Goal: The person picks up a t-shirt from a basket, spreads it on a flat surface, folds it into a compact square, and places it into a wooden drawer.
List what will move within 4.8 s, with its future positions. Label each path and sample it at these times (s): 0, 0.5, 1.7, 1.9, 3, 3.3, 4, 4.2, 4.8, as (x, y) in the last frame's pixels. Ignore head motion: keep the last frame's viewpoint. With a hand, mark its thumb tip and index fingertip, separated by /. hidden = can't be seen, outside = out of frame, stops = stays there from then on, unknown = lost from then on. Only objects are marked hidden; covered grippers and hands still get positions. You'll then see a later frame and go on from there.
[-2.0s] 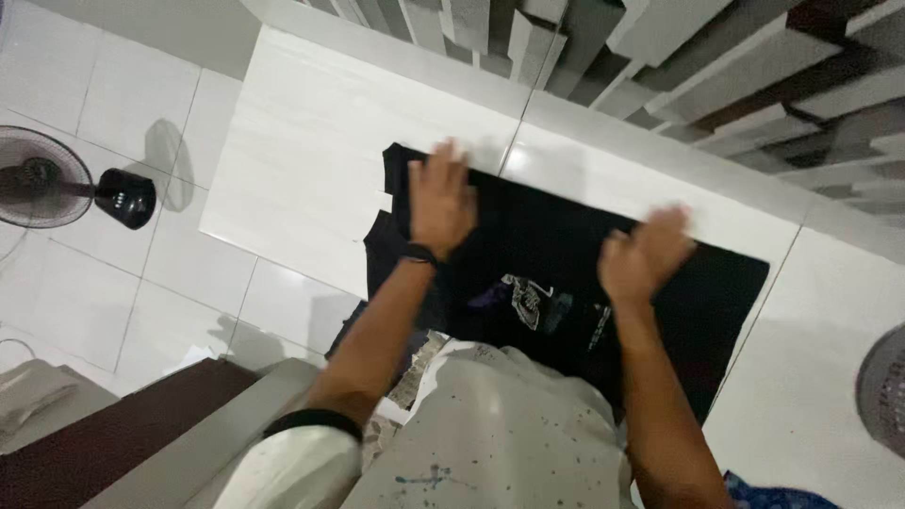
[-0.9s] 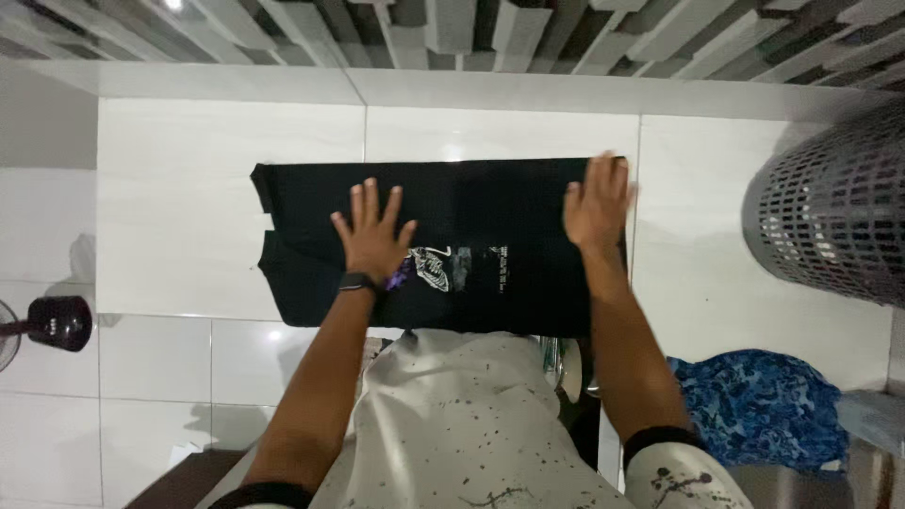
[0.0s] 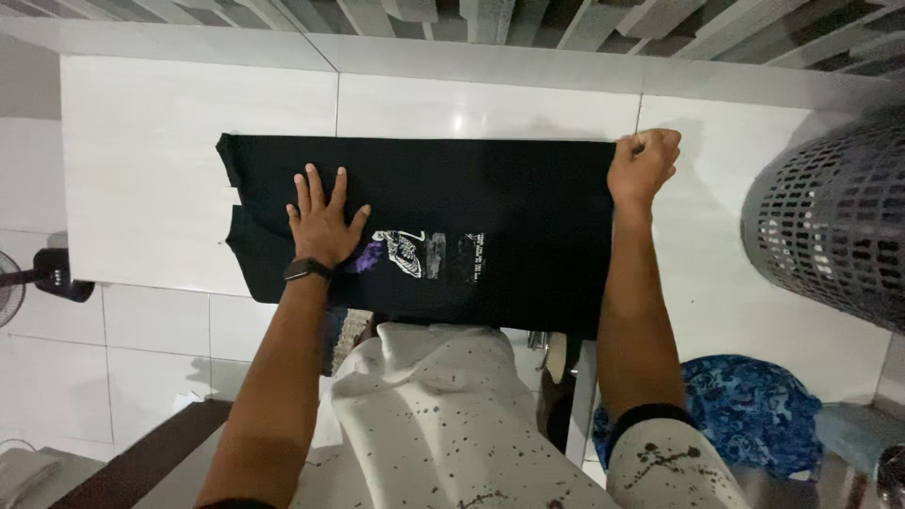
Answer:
black printed t-shirt: (421, 230) (425, 226) (382, 226) (380, 225) (403, 228) (416, 229) (411, 226) (401, 225) (346, 247)
left hand: (369, 209)/(341, 169) (370, 206)/(342, 168) (201, 132)/(209, 123) (198, 142)/(205, 140) (325, 208)/(312, 172) (329, 207)/(310, 171) (334, 296)/(301, 267) (315, 299)/(302, 280) (257, 316)/(251, 308)
right hand: (625, 139)/(631, 149) (537, 178)/(569, 141) (436, 190)/(464, 155) (428, 193)/(454, 158) (394, 195)/(409, 157) (578, 203)/(621, 182) (405, 241)/(398, 225) (349, 285)/(339, 273) (321, 268)/(310, 262)

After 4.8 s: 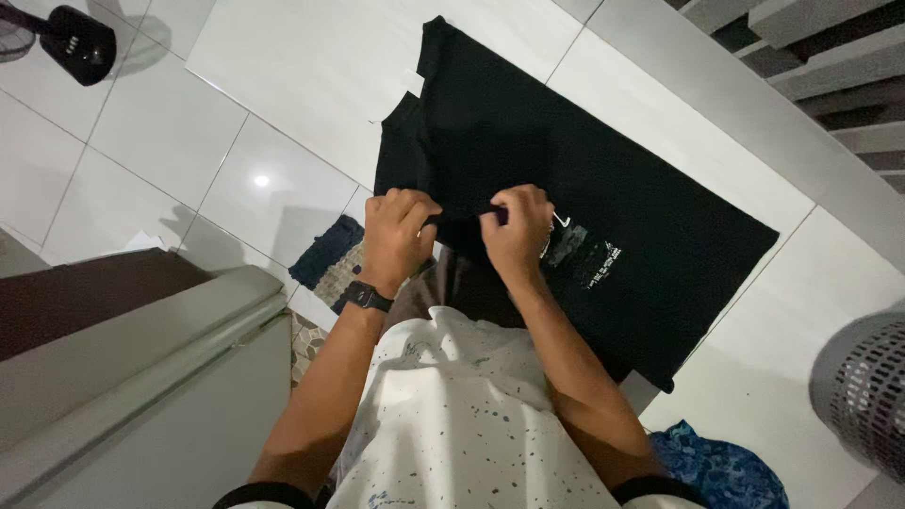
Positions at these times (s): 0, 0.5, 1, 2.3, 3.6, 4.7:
black printed t-shirt: (552, 205) (545, 206) (551, 202) (572, 199) (577, 214) (573, 218)
left hand: (426, 223)/(436, 214) (409, 233)/(404, 219) (408, 251)/(422, 227) (471, 95)/(468, 76) (473, 101)/(459, 98) (479, 83)/(490, 60)
right hand: (491, 207)/(495, 198) (512, 226)/(513, 216) (515, 236)/(508, 228) (556, 143)/(564, 138) (532, 177)/(538, 159) (552, 143)/(557, 130)

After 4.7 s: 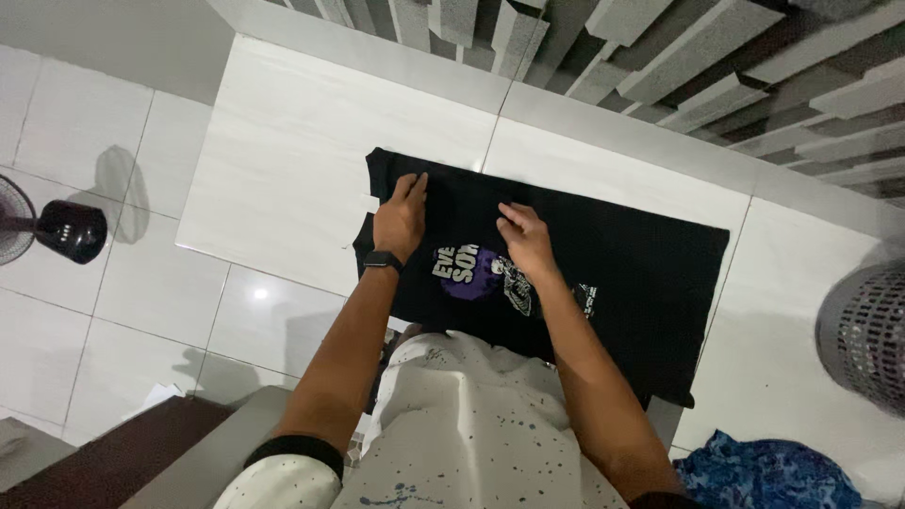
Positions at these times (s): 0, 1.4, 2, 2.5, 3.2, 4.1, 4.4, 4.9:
black printed t-shirt: (540, 276) (541, 270) (541, 275) (545, 273) (543, 268) (565, 233) (563, 234) (561, 226)
left hand: (423, 192)/(425, 172) (414, 202)/(392, 165) (521, 232)/(512, 192) (523, 237)/(510, 192) (427, 170)/(425, 139) (432, 127)/(405, 95) (547, 246)/(541, 205) (490, 244)/(471, 212)
right hand: (501, 217)/(502, 204) (621, 240)/(650, 214) (546, 240)/(571, 206) (634, 242)/(668, 212) (700, 241)/(703, 219) (730, 204)/(759, 186) (564, 251)/(571, 220) (688, 281)/(726, 263)

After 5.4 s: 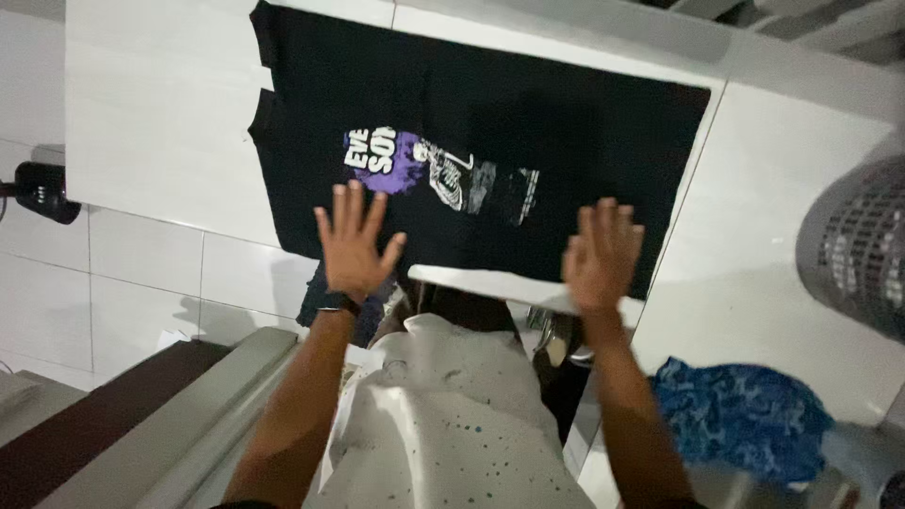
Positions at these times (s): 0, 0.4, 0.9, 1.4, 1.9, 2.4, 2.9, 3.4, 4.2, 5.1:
black printed t-shirt: (474, 158) (463, 170) (456, 190) (451, 199) (454, 214) (474, 171) (491, 139) (487, 137) (476, 135) (486, 184)
left hand: (400, 235)/(378, 191) (318, 244)/(251, 230) (295, 272)/(309, 280) (297, 293)/(285, 290) (292, 319)/(297, 310) (251, 199)/(244, 166) (315, 133)/(296, 98) (268, 72)/(278, 56) (277, 109)/(265, 109) (297, 160)/(288, 165)
right hand: (575, 243)/(588, 208) (630, 288)/(651, 273) (628, 310)/(648, 287) (628, 311)/(631, 296) (621, 328)/(629, 320) (692, 206)/(694, 201) (670, 171)/(694, 140) (696, 151)/(721, 143) (671, 178)/(683, 183) (689, 171)/(712, 170)

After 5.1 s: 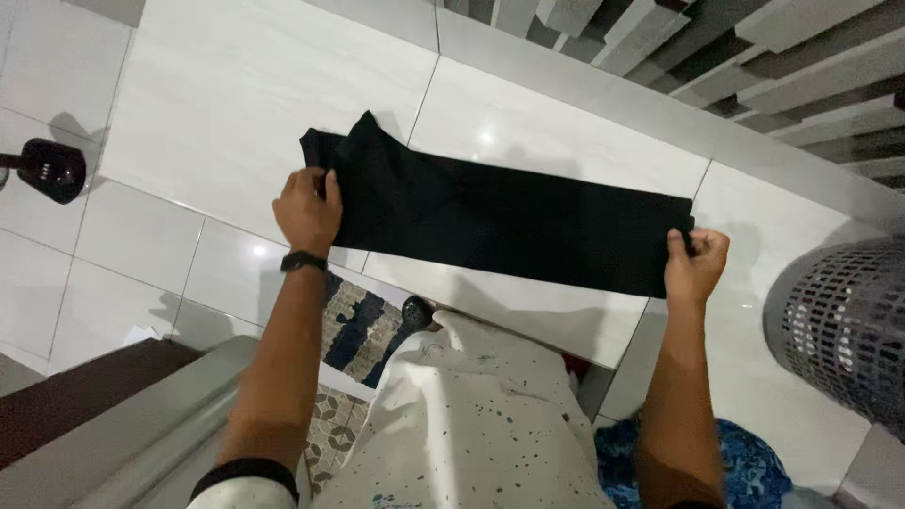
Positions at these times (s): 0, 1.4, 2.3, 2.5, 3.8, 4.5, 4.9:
black printed t-shirt: (498, 218) (489, 221) (494, 218) (489, 215) (466, 217) (478, 223) (471, 222)
left hand: (333, 172)/(323, 175) (311, 240)/(302, 236) (465, 255)/(414, 196) (467, 259)/(414, 198) (331, 195)/(299, 165) (332, 163)/(355, 130) (326, 165)/(330, 164)
right hand: (674, 233)/(693, 235) (653, 239)/(685, 234) (520, 233)/(546, 199) (508, 240)/(520, 206) (431, 231)/(433, 202) (401, 201)/(406, 195) (412, 206)/(418, 201)

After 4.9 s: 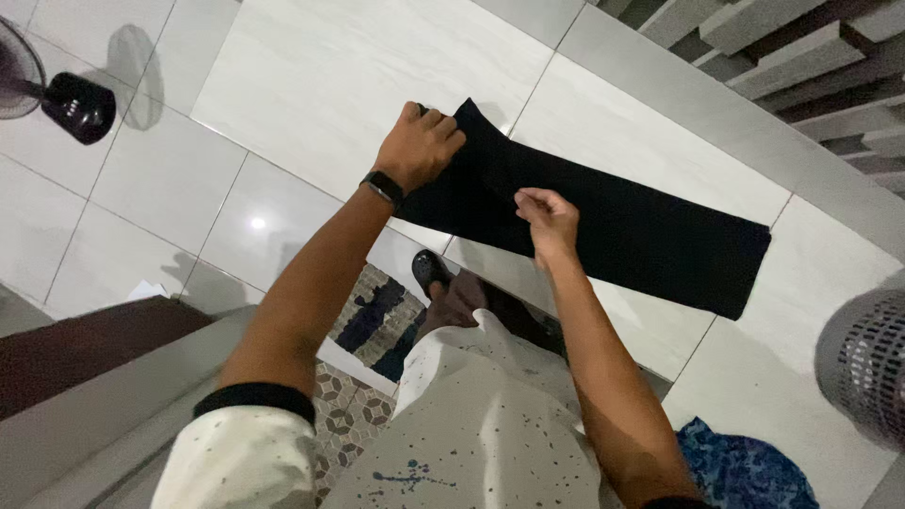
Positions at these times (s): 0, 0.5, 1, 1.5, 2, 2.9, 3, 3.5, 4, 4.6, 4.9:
black printed t-shirt: (580, 221) (575, 217) (573, 212) (577, 212) (579, 214) (585, 217) (582, 216) (584, 215) (591, 219) (595, 218) (603, 215)
left hand: (444, 143)/(446, 142) (454, 210)/(442, 178) (455, 196)/(439, 169) (447, 200)/(433, 205) (457, 193)/(453, 164) (515, 194)/(488, 147) (522, 186)/(490, 140) (575, 212)/(565, 169) (652, 265)/(643, 220) (703, 255)/(685, 211) (729, 247)/(706, 197)
right hand: (519, 196)/(521, 192) (526, 222)/(530, 206) (531, 221)/(528, 207) (538, 222)/(533, 214) (548, 195)/(547, 180) (557, 217)/(584, 186) (562, 223)/(584, 194) (707, 256)/(742, 231) (737, 286)/(762, 284) (740, 288)/(752, 295) (759, 289)/(774, 262)

